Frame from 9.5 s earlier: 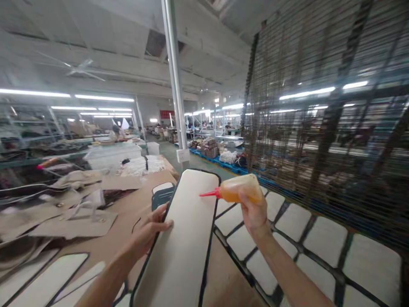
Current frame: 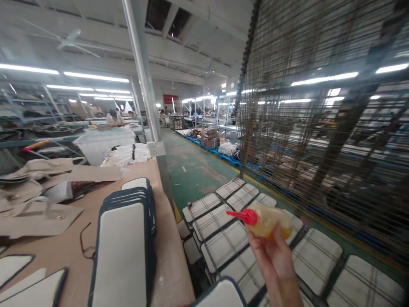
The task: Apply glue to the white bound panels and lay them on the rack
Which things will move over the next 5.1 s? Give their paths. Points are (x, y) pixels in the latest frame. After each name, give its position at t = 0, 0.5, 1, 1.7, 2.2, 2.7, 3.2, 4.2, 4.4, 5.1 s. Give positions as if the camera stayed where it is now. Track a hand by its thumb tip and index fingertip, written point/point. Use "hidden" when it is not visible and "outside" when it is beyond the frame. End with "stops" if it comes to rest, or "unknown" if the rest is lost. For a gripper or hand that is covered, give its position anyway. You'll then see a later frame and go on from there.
glue squeeze bottle with red nozzle: (267, 222) (288, 212) (314, 184) (283, 192) (290, 201) (292, 204) (285, 214) (278, 218) stops
white panel with dark binding: hidden hidden (187, 210) (171, 244) (162, 248) (154, 249) (146, 256) (152, 240) (153, 236) (155, 234)
right hand: (279, 219)/(272, 213) (301, 210)/(295, 203) (331, 186)/(329, 172) (296, 195)/(292, 180) (305, 205)/(301, 183) (301, 213)/(300, 180) (293, 221)/(290, 195) (282, 224)/(283, 190) (282, 226)/(280, 195) (283, 223)/(287, 199)

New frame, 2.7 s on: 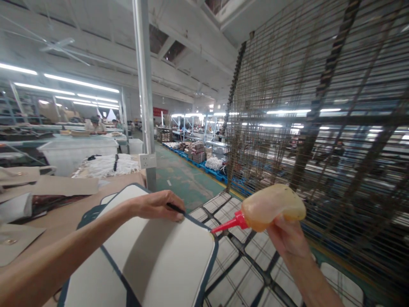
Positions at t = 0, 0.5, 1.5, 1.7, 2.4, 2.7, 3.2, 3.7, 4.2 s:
glue squeeze bottle with red nozzle: (270, 207) (266, 216) (262, 220) (262, 221) (264, 221) (265, 219) (254, 207) (243, 202) (238, 207)
white panel with dark binding: (157, 254) (147, 262) (148, 250) (149, 246) (150, 245) (158, 240) (171, 236) (166, 241) (165, 244)
left hand: (185, 221)/(175, 225) (179, 220)/(166, 225) (181, 210)/(172, 216) (181, 209)/(173, 214) (175, 204)/(168, 209) (174, 202)/(167, 207) (174, 204)/(170, 208) (169, 204)/(166, 211) (166, 204)/(164, 210)
right hand: (276, 212)/(275, 189) (272, 220)/(269, 202) (264, 224)/(264, 198) (265, 225)/(262, 202) (265, 224)/(267, 206) (265, 221)/(272, 208) (255, 207)/(262, 197) (244, 202)/(250, 195) (239, 208)/(245, 195)

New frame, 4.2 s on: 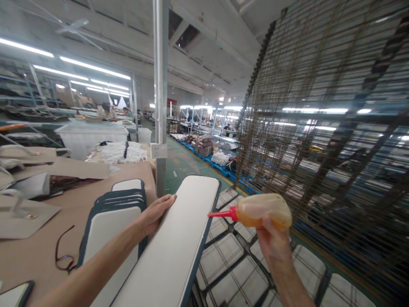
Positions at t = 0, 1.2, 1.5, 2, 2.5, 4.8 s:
glue squeeze bottle with red nozzle: (262, 211) (280, 241) (282, 249) (275, 260) (257, 266) (272, 290)
white panel with dark binding: (178, 240) (186, 247) (186, 249) (179, 241) (176, 232) (197, 212)
left hand: (180, 198)/(176, 203) (190, 193)/(187, 198) (189, 194)/(189, 199) (184, 190)/(184, 194) (179, 187)/(179, 191) (173, 196)/(177, 193)
right hand: (265, 213)/(270, 198) (285, 245)/(284, 218) (287, 258)/(279, 227) (279, 271)/(273, 230) (256, 274)/(265, 238) (261, 299)/(289, 293)

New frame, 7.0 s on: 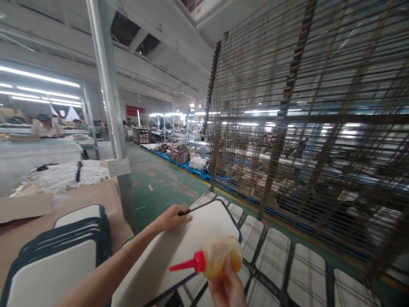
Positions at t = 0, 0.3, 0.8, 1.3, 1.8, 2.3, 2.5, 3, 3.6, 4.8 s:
glue squeeze bottle with red nozzle: (219, 258) (234, 265) (268, 219) (268, 220) (274, 228) (276, 231) (274, 232) (269, 230) (261, 229) (250, 236)
white panel with dark binding: (172, 236) (162, 243) (139, 267) (131, 288) (128, 288) (131, 274) (137, 266) (152, 257) (155, 256) (157, 261)
right hand: (227, 258)/(222, 251) (243, 263)/(234, 258) (273, 221)/(268, 206) (273, 226)/(265, 201) (280, 237)/(269, 208) (277, 236)/(280, 211) (273, 236)/(278, 218) (265, 233)/(275, 224) (258, 232)/(270, 216) (250, 239)/(257, 216)

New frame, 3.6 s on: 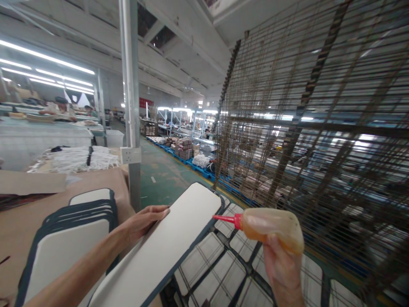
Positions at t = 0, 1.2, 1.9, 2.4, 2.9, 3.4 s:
glue squeeze bottle with red nozzle: (270, 228) (258, 233) (254, 239) (253, 247) (250, 258) (252, 269)
white panel with dark binding: (166, 240) (168, 245) (170, 245) (173, 242) (173, 234) (177, 227)
left hand: (171, 214)/(178, 214) (177, 209)/(180, 212) (179, 204)/(181, 207) (183, 201)/(182, 204) (183, 199)/(181, 202) (180, 195)/(176, 197)
right hand: (267, 230)/(280, 217) (260, 235)/(266, 216) (256, 241)/(259, 219) (252, 252)/(259, 226) (251, 265)/(252, 239) (255, 270)/(256, 244)

